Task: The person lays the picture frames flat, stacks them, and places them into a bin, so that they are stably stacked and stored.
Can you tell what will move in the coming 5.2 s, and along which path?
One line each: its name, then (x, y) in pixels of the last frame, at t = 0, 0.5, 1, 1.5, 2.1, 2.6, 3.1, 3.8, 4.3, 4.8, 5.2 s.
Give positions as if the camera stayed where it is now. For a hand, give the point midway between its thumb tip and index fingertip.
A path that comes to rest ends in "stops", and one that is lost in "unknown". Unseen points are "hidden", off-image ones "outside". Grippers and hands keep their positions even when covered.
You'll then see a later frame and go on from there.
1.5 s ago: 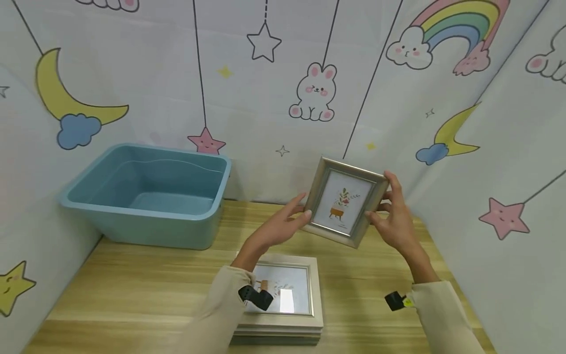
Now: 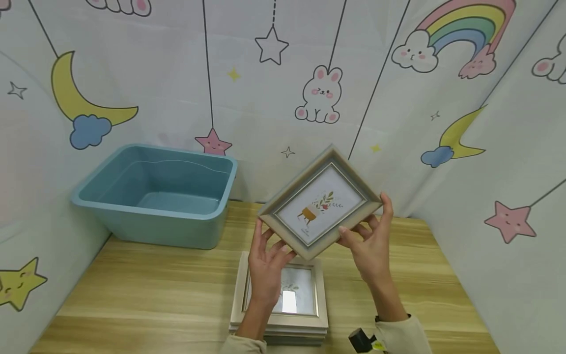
silver picture frame with plant print: (320, 203) (317, 207) (311, 217) (301, 234) (306, 244) (308, 248) (308, 252) (304, 266) (302, 275) stops
left hand: (268, 230) (269, 234) (260, 235) (250, 238) (253, 243) (253, 246) (256, 243) (263, 242) (266, 255) (261, 262) (263, 269)
right hand: (354, 211) (352, 216) (349, 225) (343, 239) (338, 231) (336, 236) (337, 243) (334, 264) (336, 275) (337, 278) (342, 277)

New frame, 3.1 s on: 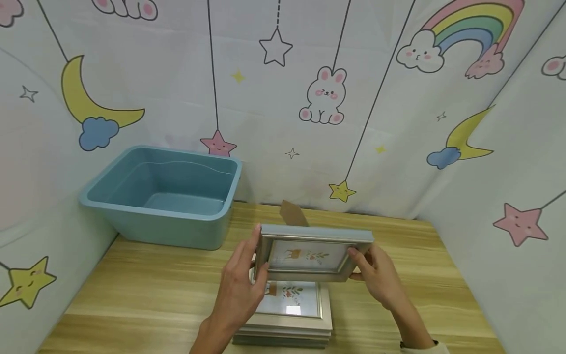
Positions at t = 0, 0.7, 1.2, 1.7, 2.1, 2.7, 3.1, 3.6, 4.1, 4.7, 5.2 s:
silver picture frame with plant print: (312, 253) (308, 267) (305, 276) (305, 278) (307, 277) (307, 274) (307, 272) (295, 261) (289, 263) (288, 269) (287, 276)
left hand: (260, 244) (267, 243) (270, 256) (264, 263) (266, 269) (270, 279) (265, 267) (254, 243) (252, 229) (244, 238) (246, 251)
right hand: (341, 244) (338, 266) (340, 277) (341, 280) (345, 279) (345, 279) (342, 270) (342, 266) (335, 266) (331, 270) (327, 273)

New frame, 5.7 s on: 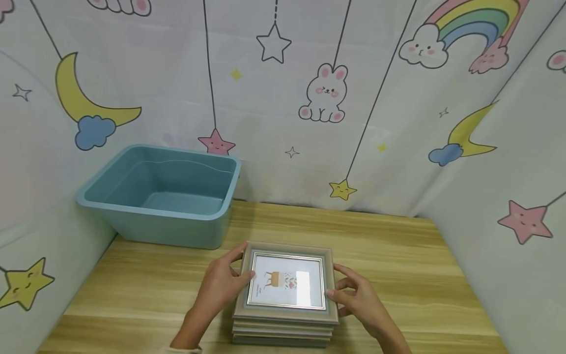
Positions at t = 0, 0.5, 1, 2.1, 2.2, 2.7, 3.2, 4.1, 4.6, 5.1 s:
blue plastic bin: (166, 196) (166, 196) (166, 196) (166, 196) (166, 196) (166, 196) (168, 195) (192, 199) (231, 201) (237, 203)
left hand: (247, 255) (247, 256) (246, 257) (226, 245) (209, 234) (161, 214) (138, 211) (170, 214) (214, 217) (201, 218)
right hand: (323, 276) (322, 275) (323, 273) (290, 291) stops

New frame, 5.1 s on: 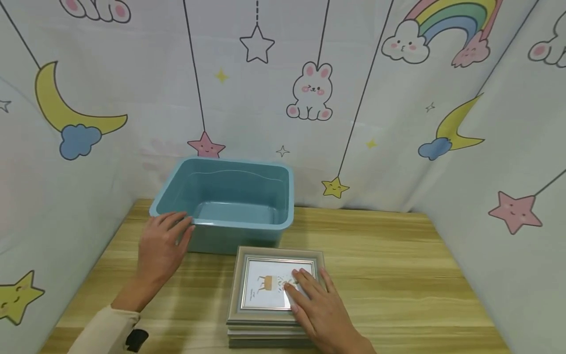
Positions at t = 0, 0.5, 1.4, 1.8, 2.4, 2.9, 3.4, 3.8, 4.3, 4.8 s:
blue plastic bin: (227, 206) (232, 205) (273, 204) (279, 204) stops
left hand: (191, 222) (181, 221) (220, 220) (230, 220) (230, 223) (222, 255) (231, 274) stops
right hand: (282, 292) (282, 292) (280, 289) (281, 289) (280, 289) (300, 272) (317, 274) (314, 278) (315, 278) (323, 270)

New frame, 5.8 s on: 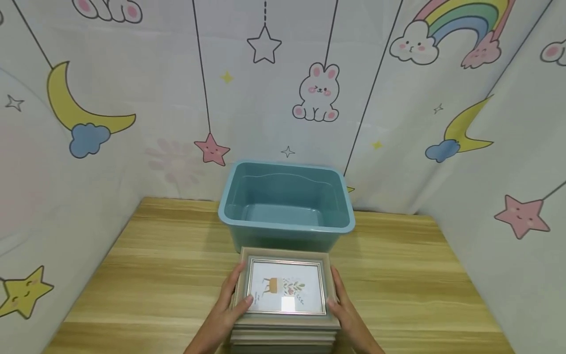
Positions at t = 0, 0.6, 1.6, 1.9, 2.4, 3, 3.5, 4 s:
silver picture frame with plant print: (285, 287) (285, 289) (298, 245) (298, 210) (299, 167) (294, 157) (289, 172) (286, 180)
stack of picture frames: (284, 336) (285, 341) (292, 324) (292, 284) (292, 225) (291, 198) (288, 206) (284, 208)
left hand: (246, 273) (240, 282) (238, 232) (238, 197) (245, 155) (253, 147) (253, 163) (252, 171)
right hand: (324, 277) (325, 281) (359, 241) (359, 207) (349, 165) (332, 155) (321, 170) (315, 180)

